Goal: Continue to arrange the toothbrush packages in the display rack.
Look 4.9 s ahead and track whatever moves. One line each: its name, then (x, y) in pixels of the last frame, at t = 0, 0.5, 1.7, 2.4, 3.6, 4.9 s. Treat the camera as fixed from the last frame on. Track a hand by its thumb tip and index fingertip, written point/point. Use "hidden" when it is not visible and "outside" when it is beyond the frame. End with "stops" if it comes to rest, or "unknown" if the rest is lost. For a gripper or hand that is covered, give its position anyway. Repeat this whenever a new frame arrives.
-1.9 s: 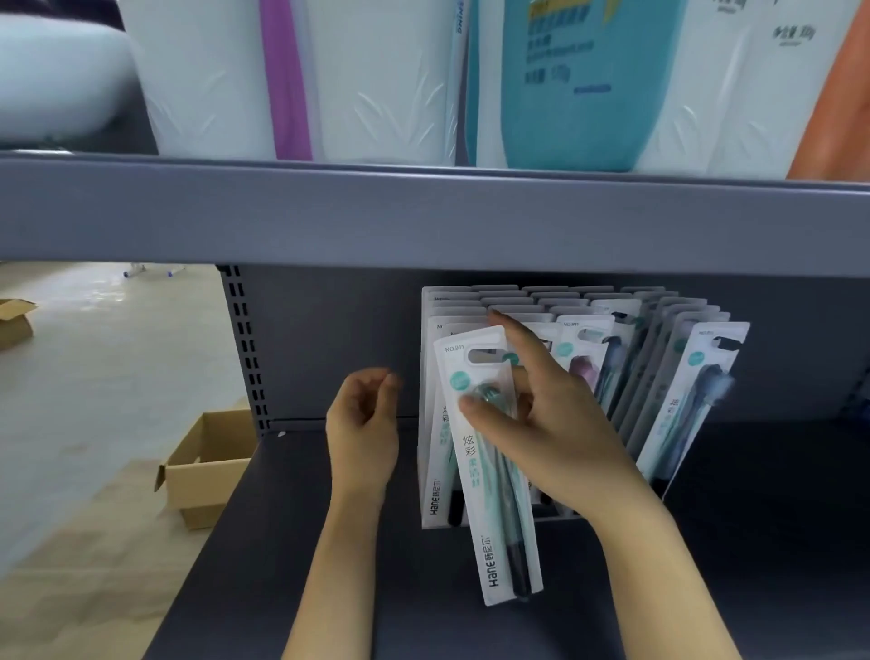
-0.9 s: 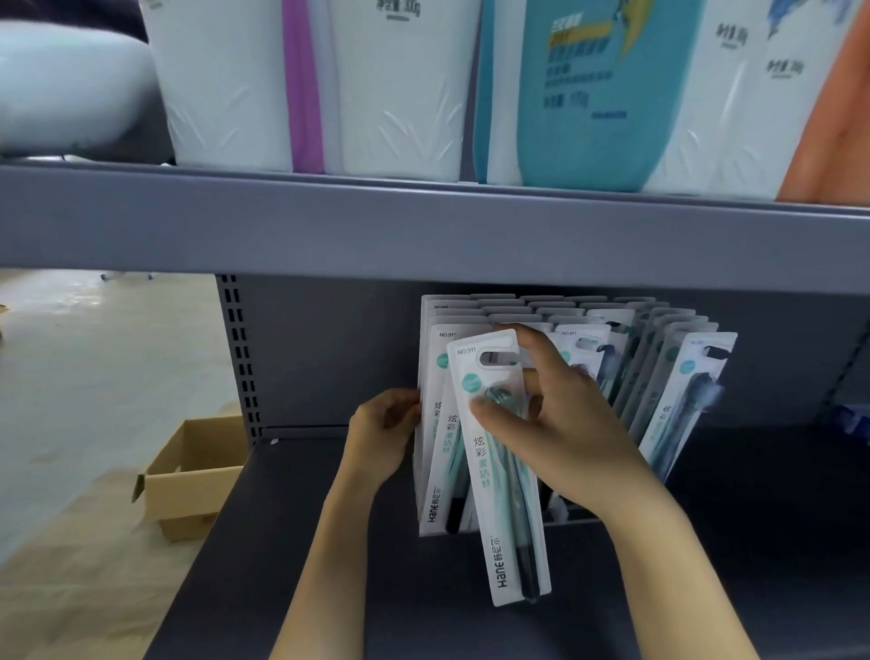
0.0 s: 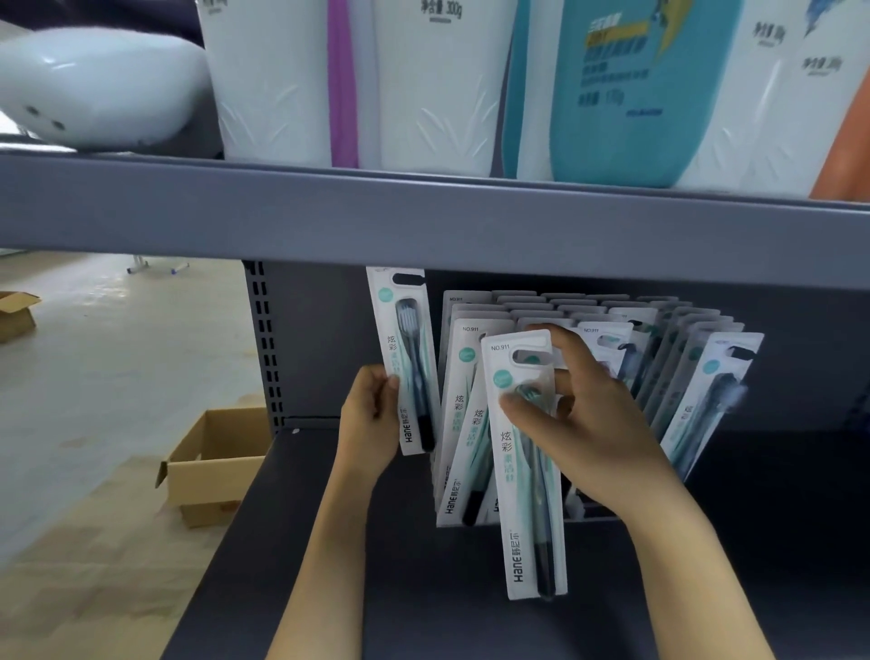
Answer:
green toothbrush package: (526, 464) (513, 458) (479, 525) (392, 348) (454, 355) hidden
blue toothbrush package: (406, 358) (381, 379) (515, 450) (577, 479) (577, 487) (574, 489)
left hand: (394, 377)/(402, 384) (379, 398)/(377, 398) (492, 485)/(485, 467) (384, 348)/(365, 326) (444, 384)/(455, 361) (439, 394)/(453, 372)
right hand: (504, 392)/(526, 322) (493, 393)/(519, 308) (512, 401)/(502, 390) (572, 425)/(549, 397) (577, 421)/(568, 413) (575, 418)/(559, 414)

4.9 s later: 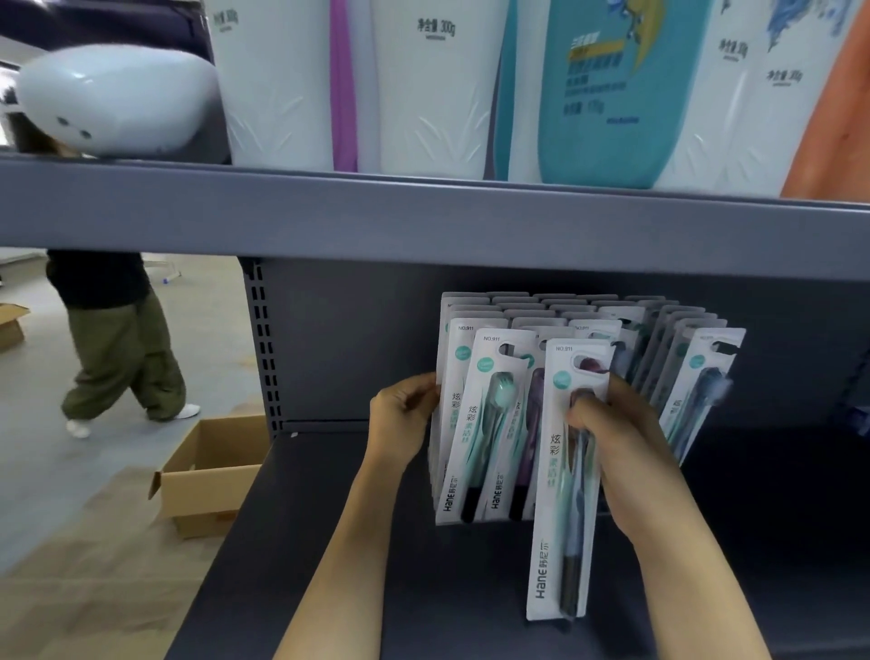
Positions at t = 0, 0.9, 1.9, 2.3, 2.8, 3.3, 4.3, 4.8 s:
blue toothbrush package: (568, 479) (581, 469) (602, 477) (559, 488) (581, 480) (614, 474) (606, 474) (602, 468)
pink toothbrush package: hidden hidden (402, 372) (415, 377) (552, 407) (582, 405) (571, 405) (570, 403)
white toothbrush package: hidden hidden hidden hidden hidden (443, 379) (443, 361) (440, 368)
left hand: (435, 394)/(449, 372) (435, 429)/(451, 420) (384, 398)/(396, 398) (402, 402)/(415, 395) (466, 410)/(484, 425) (433, 434)/(463, 427) (431, 423)/(458, 412) (427, 428)/(456, 420)
right hand: (567, 412)/(552, 408) (582, 400)/(582, 408) (604, 412)/(594, 411) (540, 415)/(519, 402) (560, 425)/(543, 398) (603, 412)/(584, 382) (590, 411)/(573, 390) (577, 404)/(570, 384)

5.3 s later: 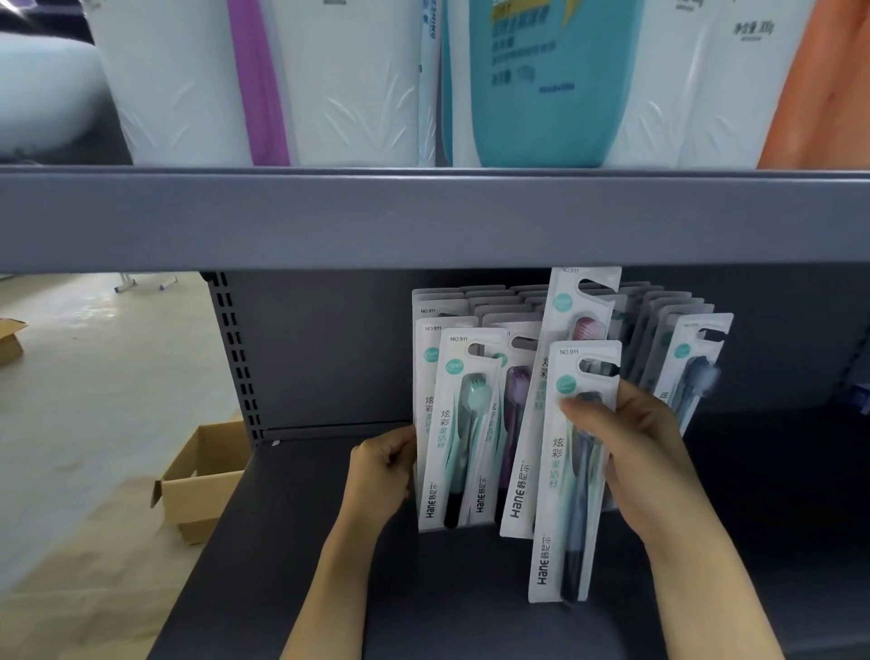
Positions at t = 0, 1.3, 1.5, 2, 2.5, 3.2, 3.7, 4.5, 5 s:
blue toothbrush package: (574, 471) (584, 485) (584, 485) (588, 487) (592, 488) (587, 491) (594, 491) (588, 488) (586, 484)
pink toothbrush package: (540, 403) (548, 409) (548, 408) (553, 409) (556, 411) (547, 412) (556, 411) (551, 412) (546, 410)
green toothbrush package: (461, 427) (461, 427) (461, 427) (461, 427) (461, 427) (461, 427) (430, 381) (431, 403) (445, 414)
left hand: (408, 445)/(438, 439) (426, 456)/(443, 446) (422, 442)/(439, 427) (422, 435)/(432, 425) (423, 445)/(441, 430) (417, 442)/(415, 439) (434, 436)/(447, 439) (430, 450)/(441, 452) (437, 462)/(449, 460)
right hand: (557, 405)/(544, 383) (568, 420)/(548, 394) (563, 422)/(548, 392) (578, 420)/(555, 393) (578, 420)/(557, 396) (557, 418)/(547, 394) (579, 425)/(558, 398) (572, 420)/(551, 398) (568, 413)/(552, 394)

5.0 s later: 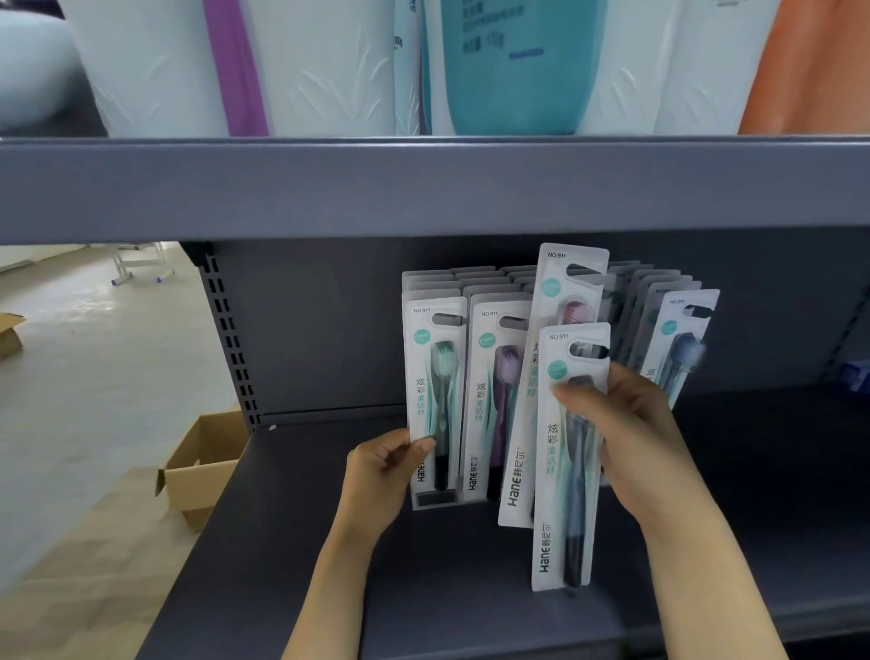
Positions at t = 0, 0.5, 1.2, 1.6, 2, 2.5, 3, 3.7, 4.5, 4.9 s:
blue toothbrush package: (570, 456) (568, 456) (656, 460) (711, 489) (688, 412) (661, 392) (642, 385) (620, 364) (622, 365) (603, 373)
pink toothbrush package: (531, 385) (531, 383) (636, 383) (664, 434) (615, 414) (590, 396) (571, 391) (608, 384) (604, 383) (619, 379)
green toothbrush package: (436, 395) (434, 396) (480, 374) stops
left hand: (430, 441)/(441, 439) (423, 424)/(395, 425) (651, 353)/(635, 378) (637, 326)/(688, 364) (566, 331)/(618, 360) (544, 336)/(579, 371) (531, 332)/(562, 372) (578, 333)/(641, 372) (587, 332)/(603, 383) (593, 328)/(647, 366)
right hand: (553, 388)/(536, 370) (544, 391)/(529, 375) (631, 388)/(605, 362) (680, 435)/(634, 426) (713, 328)/(758, 270) (630, 314)/(640, 301) (629, 324)/(655, 331) (602, 310)/(614, 305) (603, 311)/(600, 289) (593, 319)/(613, 316)

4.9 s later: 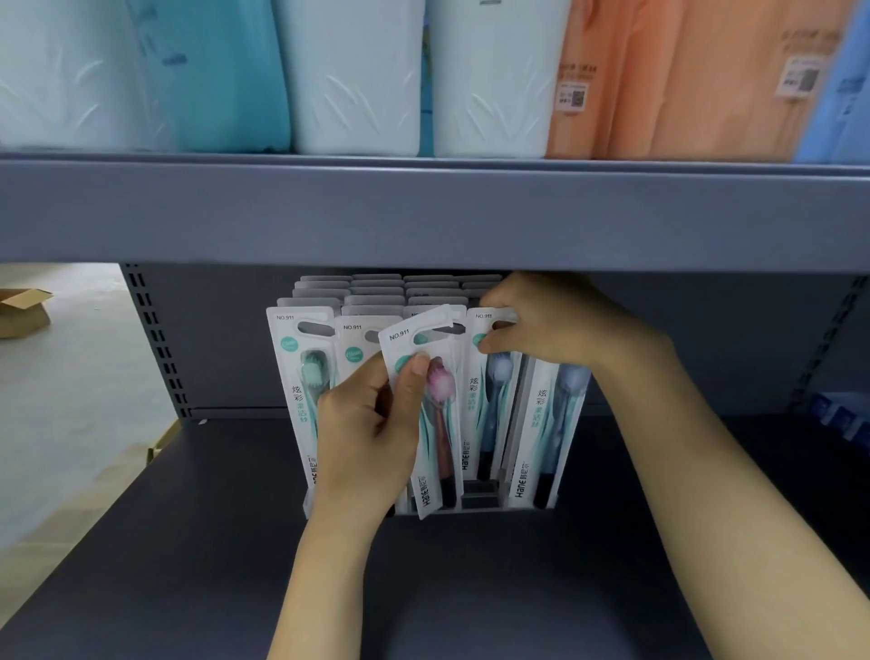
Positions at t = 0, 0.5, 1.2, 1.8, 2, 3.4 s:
pink toothbrush package: (430, 411) (411, 436) (429, 436) (443, 403) (438, 405) (433, 412)
left hand: (426, 352)/(460, 399) (393, 378)/(368, 432) (407, 381)/(430, 379) (379, 373)/(369, 309) (376, 376)/(371, 318) (455, 302)/(471, 311)
right hand: (480, 337)/(504, 335) (479, 339)/(508, 334) (416, 368)/(411, 350) (429, 330)/(444, 331) (423, 328)/(441, 334) (538, 310)/(518, 303)

